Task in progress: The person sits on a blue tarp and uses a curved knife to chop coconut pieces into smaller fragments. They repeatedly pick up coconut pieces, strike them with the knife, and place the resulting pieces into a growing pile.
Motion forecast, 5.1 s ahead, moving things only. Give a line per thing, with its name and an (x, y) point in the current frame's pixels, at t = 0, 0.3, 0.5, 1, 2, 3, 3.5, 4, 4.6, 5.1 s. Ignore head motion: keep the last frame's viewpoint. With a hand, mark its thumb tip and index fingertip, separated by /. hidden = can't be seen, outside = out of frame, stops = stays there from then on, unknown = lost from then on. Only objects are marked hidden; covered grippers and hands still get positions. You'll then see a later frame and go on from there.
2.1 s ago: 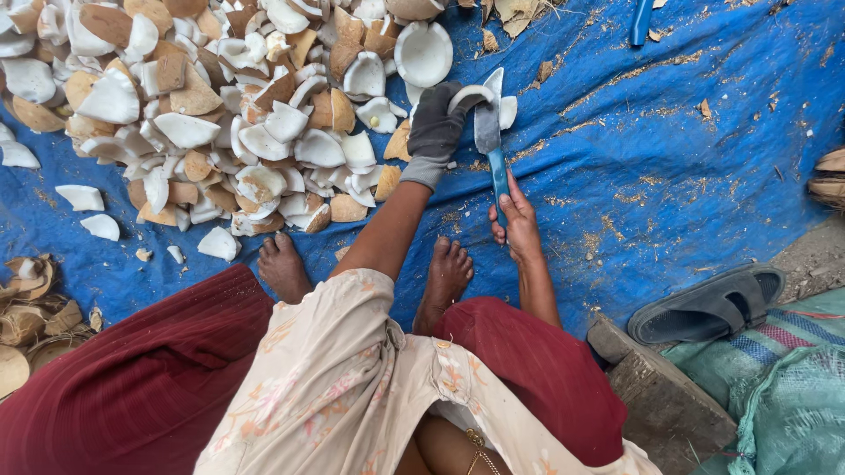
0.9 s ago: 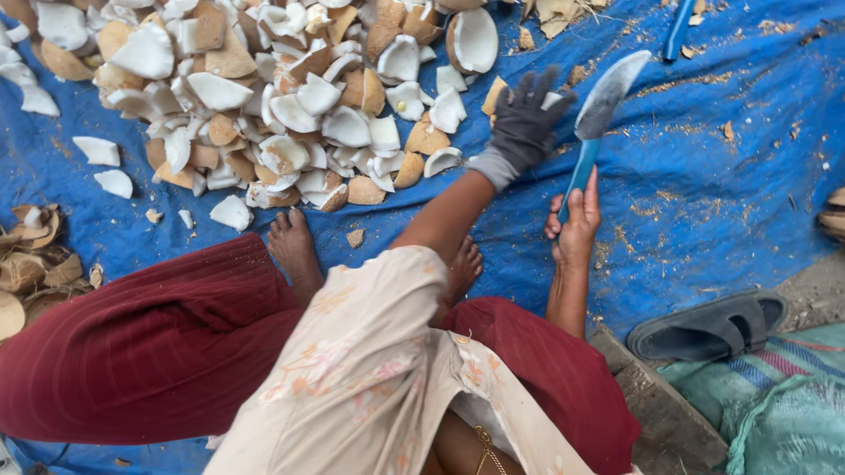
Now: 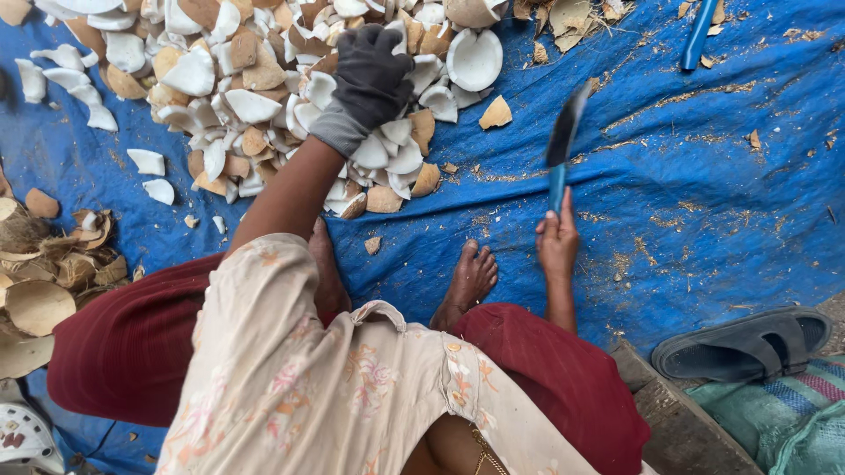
curved knife with blue handle: (560, 152) (475, 174) (534, 163) (545, 159) (559, 154) (622, 161) (594, 144) (559, 155) (522, 163) (534, 160)
brown-skinned coconut chunk: hidden hidden hidden (537, 3) (544, 113) (569, 129) hidden hidden hidden hidden
round white coconut cup: (474, 59) (474, 59) (495, 62) (482, 62) (482, 62) (482, 62) (482, 62) (515, 113) (507, 109) (502, 112)
left hand: (406, 84)/(408, 67) (463, 55)/(456, 23) (490, 70)/(491, 37) (521, 20)/(528, 15) (530, 124)/(533, 100) (565, 129)/(567, 117) (456, 71)/(447, 26) (503, 90)/(509, 75) (493, 89)/(494, 80) (485, 119)/(481, 90)
right hand: (546, 212)/(565, 188) (499, 231)/(507, 202) (532, 223)/(547, 198) (538, 217)/(555, 193) (547, 216)/(571, 191) (597, 215)/(618, 197) (576, 201)/(597, 180) (551, 219)/(574, 194) (523, 219)/(539, 192) (532, 219)/(550, 193)

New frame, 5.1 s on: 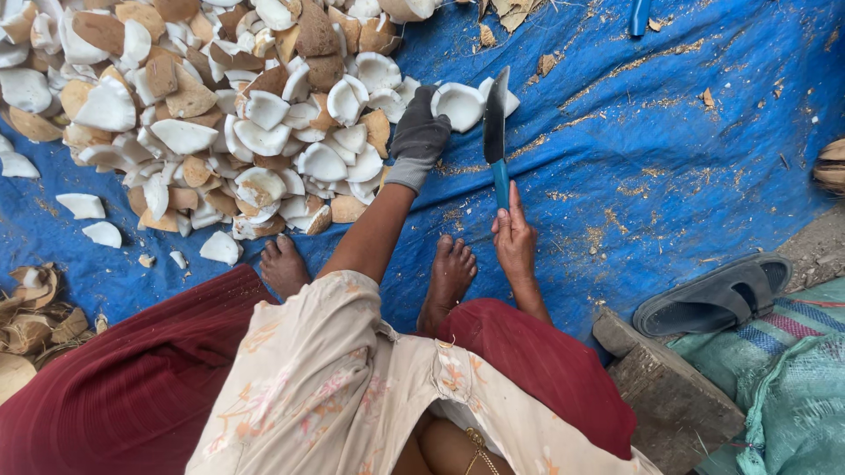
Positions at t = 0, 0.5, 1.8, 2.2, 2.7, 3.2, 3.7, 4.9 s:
curved knife with blue handle: (495, 150) (465, 128) (507, 91) (536, 61) (492, 137) (516, 87) (473, 119) (419, 150)
round white coconut cup: (457, 107) (452, 102) (440, 134) (457, 84) (463, 83) (457, 58) (444, 78) hidden
small white coconut fragment: (500, 98) (500, 98) (500, 175) hidden hidden hidden hidden hidden
left hand: (441, 116)/(433, 86) (438, 121)/(432, 100) (435, 133)/(436, 131) (447, 97)/(436, 85) (463, 74)/(444, 58) (434, 52)/(437, 59) (437, 59)/(433, 54) (288, 89)/(291, 88)
right hand: (502, 209)/(516, 182) (490, 190)/(501, 157) (500, 165)/(497, 149) (530, 142)/(548, 106) (497, 205)/(510, 176) (513, 176)/(532, 147) (496, 175)/(502, 145) (445, 201)/(446, 171)

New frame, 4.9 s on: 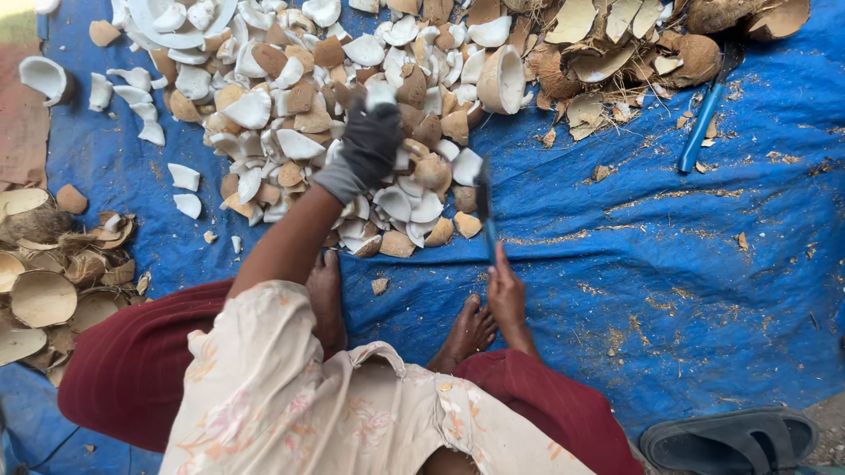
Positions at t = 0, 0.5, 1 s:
curved knife with blue handle: (487, 215) (531, 215) (555, 222)
large coconut half: (502, 79) (526, 74) (522, 130)
left hand: (399, 135)/(401, 135) (525, 72)/(505, 42) (494, 122)/(503, 93)
right hand: (496, 267)/(506, 240) (526, 276)/(531, 259) (541, 278)/(545, 268)

